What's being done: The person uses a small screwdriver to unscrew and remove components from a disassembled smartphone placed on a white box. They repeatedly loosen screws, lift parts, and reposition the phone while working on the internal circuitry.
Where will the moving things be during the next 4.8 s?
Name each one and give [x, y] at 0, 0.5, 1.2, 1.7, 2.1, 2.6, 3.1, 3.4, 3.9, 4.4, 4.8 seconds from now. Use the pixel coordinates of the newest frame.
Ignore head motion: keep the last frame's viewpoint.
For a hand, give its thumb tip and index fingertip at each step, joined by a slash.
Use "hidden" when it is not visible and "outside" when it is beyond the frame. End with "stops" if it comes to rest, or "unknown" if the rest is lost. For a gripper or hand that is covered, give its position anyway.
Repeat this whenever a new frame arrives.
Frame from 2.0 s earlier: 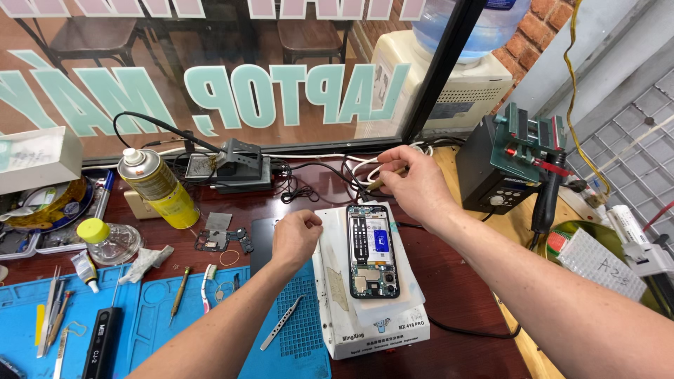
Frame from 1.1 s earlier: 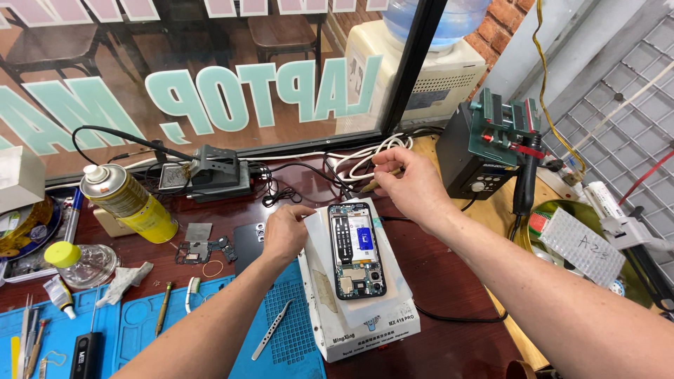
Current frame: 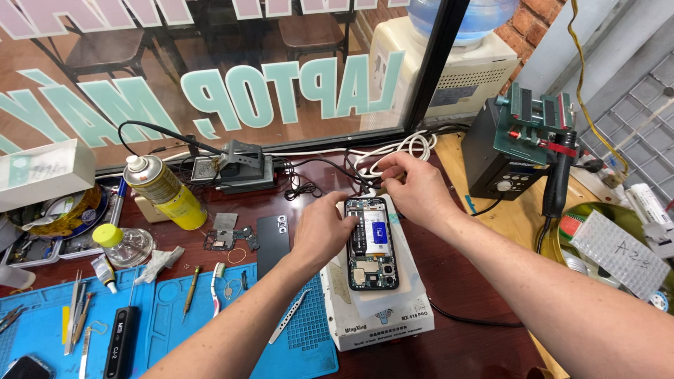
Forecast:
brass precision screwdriver: [385, 181] [394, 185] [396, 185] [441, 206] [441, 249] [438, 261] [441, 273] stops
left hand: [355, 219]/[347, 199] [357, 222]/[346, 199] [357, 223]/[346, 202] [357, 224]/[345, 200] [358, 224]/[345, 200] [354, 218]/[343, 206] [360, 235]/[350, 232] [355, 235]/[347, 232] [221, 285]/[218, 279] [228, 278]/[230, 275] [296, 218]/[295, 216]
right hand: [389, 180]/[381, 167] [394, 179]/[387, 165] [395, 178]/[390, 167] [449, 196]/[447, 198] [446, 247]/[445, 245] [444, 255]/[447, 248] [388, 211]/[386, 208] [387, 211]/[392, 200] [325, 204]/[319, 198] [341, 194]/[337, 188] [361, 182]/[357, 180]

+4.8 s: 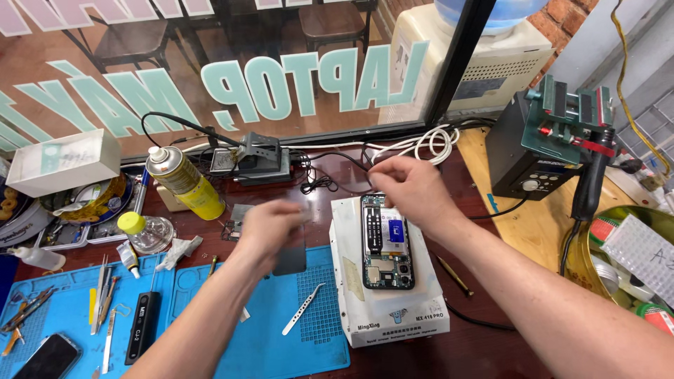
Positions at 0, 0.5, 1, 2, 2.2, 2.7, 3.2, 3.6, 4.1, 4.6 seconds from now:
opened smartphone: [386, 241] [386, 241] [386, 239] [404, 193] [402, 194] [394, 193] [369, 187] [353, 172] [346, 180] [350, 182]
phone motherboard with cameras: [388, 272] [388, 272] [386, 268] [394, 216] [392, 217] [395, 220] [371, 205] hidden hidden hidden
left hand: [308, 214]/[307, 212] [364, 212]/[364, 211] [371, 226]/[369, 227] [383, 194]/[389, 179] [381, 194]/[387, 179] [360, 158]/[387, 164] [330, 162]/[389, 159] [324, 157]/[352, 139] [323, 167]/[352, 146] [317, 167]/[352, 148]
right hand: [373, 180]/[369, 177] [404, 196]/[405, 205] [402, 196]/[402, 204] [444, 142]/[439, 147] [442, 145]/[437, 150] [418, 152]/[410, 156] [409, 143]/[408, 147] [397, 163]/[393, 153] [380, 180]/[375, 172] [381, 181]/[373, 178]

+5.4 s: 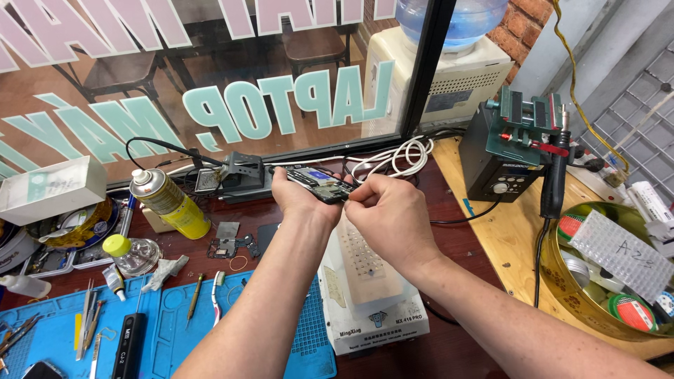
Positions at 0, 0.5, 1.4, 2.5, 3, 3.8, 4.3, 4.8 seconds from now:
opened smartphone: [319, 183] [324, 183] [332, 176] [363, 248] stops
phone motherboard with cameras: [333, 192] [338, 191] [348, 196] [368, 278] stops
small SIM card tray: hidden hidden [354, 219] [371, 201] [320, 200] [316, 222] hidden hidden
left hand: [278, 168]/[313, 162] [281, 160]/[316, 157] [293, 152]/[336, 153] [347, 229]/[335, 225] [303, 200]/[305, 202] [315, 218]/[311, 221] [306, 225]/[309, 226] [346, 244]/[343, 252]
right hand: [352, 201]/[352, 199] [357, 206]/[356, 200] [357, 213]/[366, 219] [380, 207]/[379, 213] [332, 203]/[329, 205] [392, 202]/[391, 203] [396, 228]/[396, 227] [389, 239]/[389, 239]

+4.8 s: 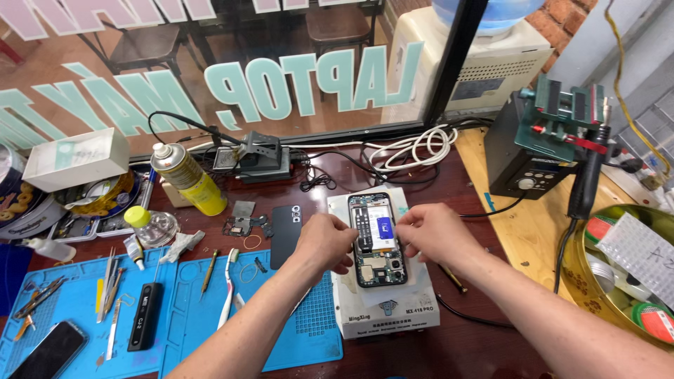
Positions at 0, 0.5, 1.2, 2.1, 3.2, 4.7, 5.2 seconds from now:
opened smartphone: [377, 239] [378, 236] [360, 203] [379, 234] stops
curved silver tweezers: [299, 302] [299, 302] [299, 302] [299, 302] [299, 302] [398, 185] [398, 201]
phone motherboard with cameras: [380, 268] [380, 265] [323, 185] [375, 200] stops
left hand: [356, 232]/[352, 239] [373, 229]/[368, 235] [326, 187]/[343, 183] [369, 227]/[357, 205] [245, 242]/[244, 247] [372, 213]/[354, 191] [380, 238]/[354, 192]
right hand: [400, 230]/[399, 230] [400, 218]/[405, 210] [415, 204]/[401, 198] [398, 232]/[400, 235] [363, 204]/[366, 206] [412, 197]/[403, 194] [404, 208]/[403, 196]

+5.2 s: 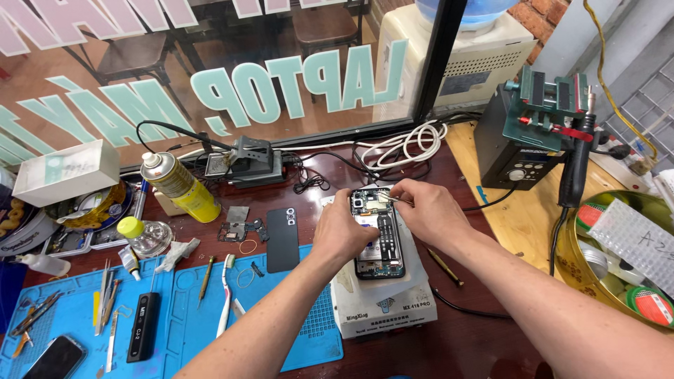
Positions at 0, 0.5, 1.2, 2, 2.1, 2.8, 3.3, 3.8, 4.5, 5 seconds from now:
curved silver tweezers: [392, 198] [388, 202] [386, 202] [394, 194] [392, 193] [410, 179] [415, 177] [403, 208] [392, 254] hidden
left hand: [375, 235]/[347, 191] [379, 236]/[352, 200] [372, 231]/[358, 206] [368, 213]/[355, 194] [364, 212]/[358, 196] [363, 207]/[358, 184] [383, 214]/[381, 216] [378, 202]/[374, 215] [362, 209]/[366, 214] [367, 207]/[365, 216]
right hand: [397, 204]/[395, 193] [392, 207]/[390, 195] [393, 205]/[388, 195] [397, 201]/[394, 192] [398, 200]/[395, 190] [392, 190]/[392, 193] [402, 180]/[400, 194] [401, 215]/[399, 214] [391, 270]/[388, 257] [372, 276]/[371, 265]

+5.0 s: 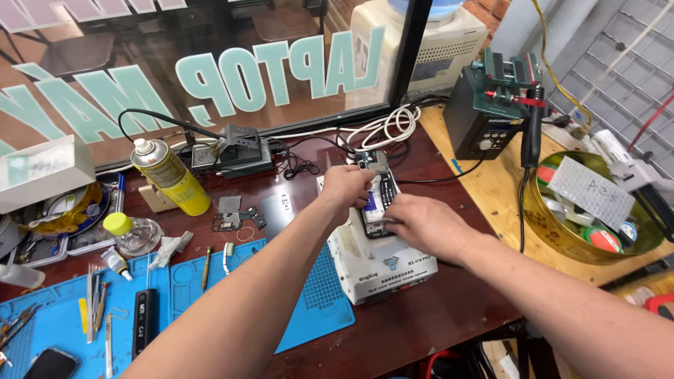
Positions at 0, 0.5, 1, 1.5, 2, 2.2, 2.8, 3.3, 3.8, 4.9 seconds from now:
curved silver tweezers: hidden hidden hidden [407, 214] [414, 229] [413, 229] [413, 227] [419, 223] stops
right hand: [388, 228]/[385, 220] [392, 231]/[394, 225] [397, 234]/[400, 227] [407, 225]/[403, 213] [418, 236]/[411, 227] [417, 237]/[408, 228] [419, 235]/[413, 228] [427, 225]/[421, 221] [426, 226]/[421, 223] [425, 230]/[426, 228]

